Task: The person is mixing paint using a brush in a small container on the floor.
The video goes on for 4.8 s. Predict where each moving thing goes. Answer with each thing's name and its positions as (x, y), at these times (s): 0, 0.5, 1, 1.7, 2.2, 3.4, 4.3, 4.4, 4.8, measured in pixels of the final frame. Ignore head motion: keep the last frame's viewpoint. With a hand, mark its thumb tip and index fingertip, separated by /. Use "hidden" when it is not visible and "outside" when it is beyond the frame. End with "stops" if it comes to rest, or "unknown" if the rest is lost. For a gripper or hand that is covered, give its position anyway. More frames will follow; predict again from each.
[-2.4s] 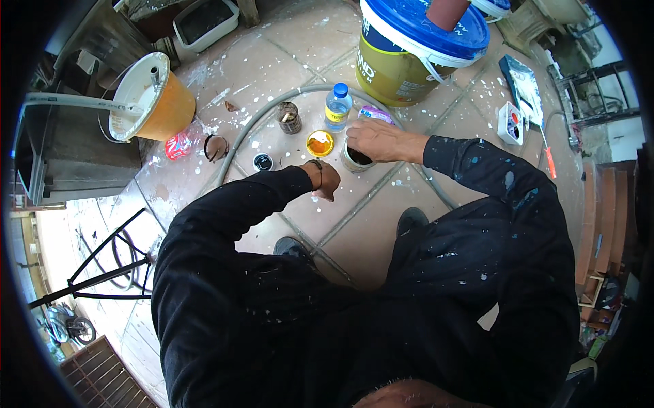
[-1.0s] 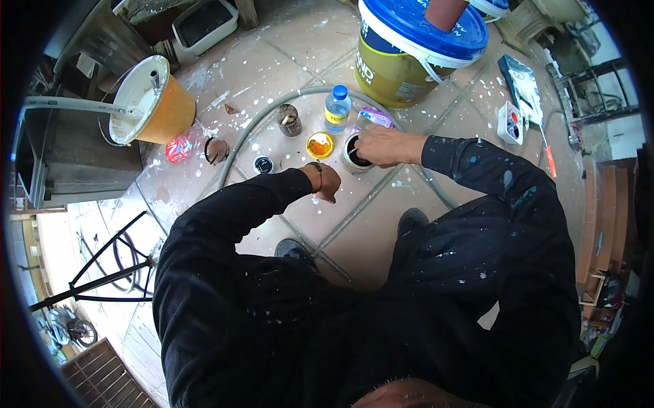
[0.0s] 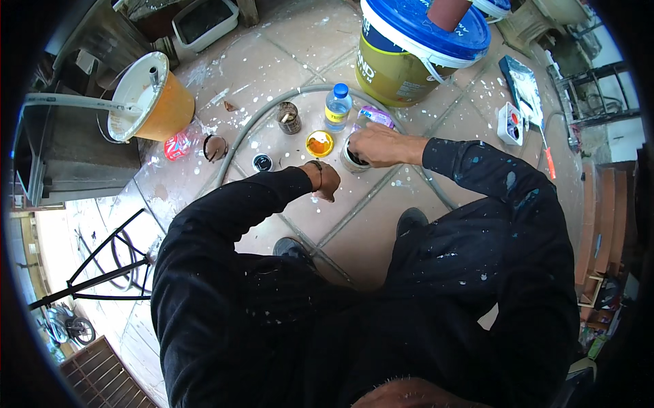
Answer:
right hand: (367, 155)/(365, 152) (380, 153)/(377, 148) (359, 149)/(358, 147) (366, 147)/(363, 146) (371, 156)/(369, 156) (360, 146)/(355, 144) (368, 146)/(365, 143) (374, 151)/(371, 149) (375, 152)/(371, 149)

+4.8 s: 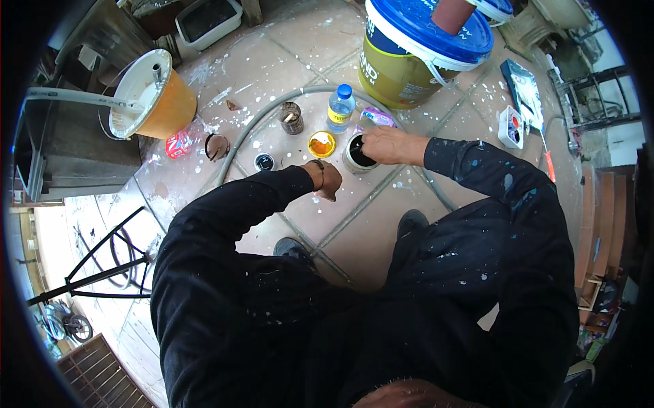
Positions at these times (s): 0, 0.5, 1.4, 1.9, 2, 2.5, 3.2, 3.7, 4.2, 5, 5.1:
right hand: (375, 153)/(372, 150) (374, 150)/(373, 148) (370, 154)/(371, 155) (363, 145)/(359, 142) (372, 149)/(369, 147) (363, 151)/(362, 151) (356, 153)/(358, 151) (372, 155)/(373, 154) (364, 150)/(365, 149) (373, 151)/(372, 149) (367, 154)/(365, 153)

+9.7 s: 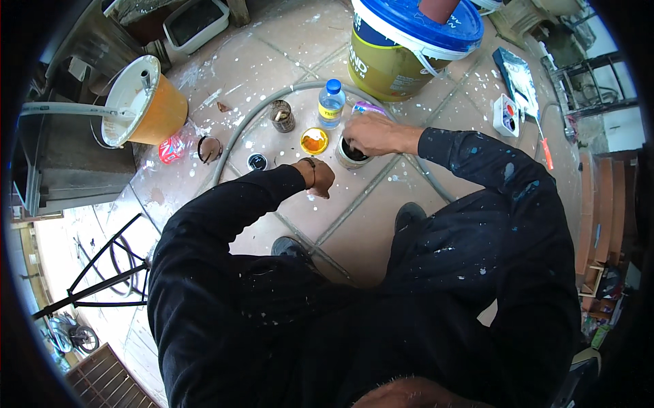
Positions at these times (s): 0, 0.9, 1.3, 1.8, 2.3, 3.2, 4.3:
wooden stirring stick: (352, 148) (365, 127) (361, 129) (358, 134) stops
left hand: (326, 199)/(313, 188) (326, 195)/(313, 186) (324, 195)/(311, 185) (324, 195)/(312, 185) (324, 196)/(313, 186) (322, 197)/(310, 187) (301, 214)/(288, 207)
right hand: (358, 141)/(358, 139) (376, 120)/(370, 113) (373, 119)/(368, 112) (368, 129)/(360, 120) (368, 131)/(362, 125) (380, 120)/(375, 108) (285, 109)/(283, 104)

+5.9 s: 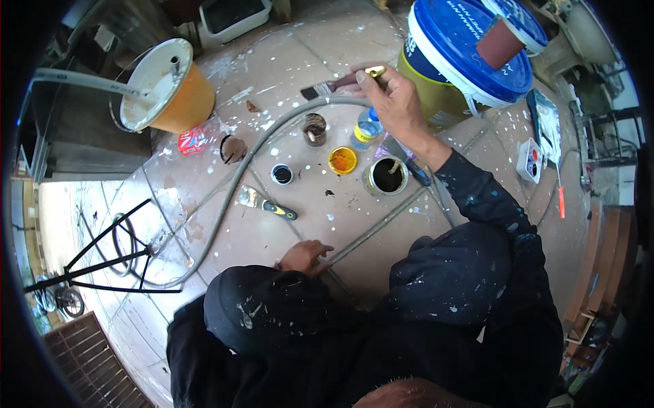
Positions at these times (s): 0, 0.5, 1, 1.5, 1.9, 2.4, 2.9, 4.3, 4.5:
paintbrush with maroon, gold-tipped handle: (342, 82) (443, 119) (436, 107) (433, 56) outside outside hidden outside outside
left hand: (334, 264)/(335, 248) (334, 272)/(331, 256) (332, 285)/(328, 272) (327, 270)/(326, 256) (317, 246)/(312, 232) (201, 171)/(198, 175) (207, 167)/(204, 175) stops
right hand: (372, 78)/(367, 76) (466, 123)/(461, 113) (469, 113)/(458, 106) (479, 66)/(465, 59) (461, 3)/outside outside outside outside outside

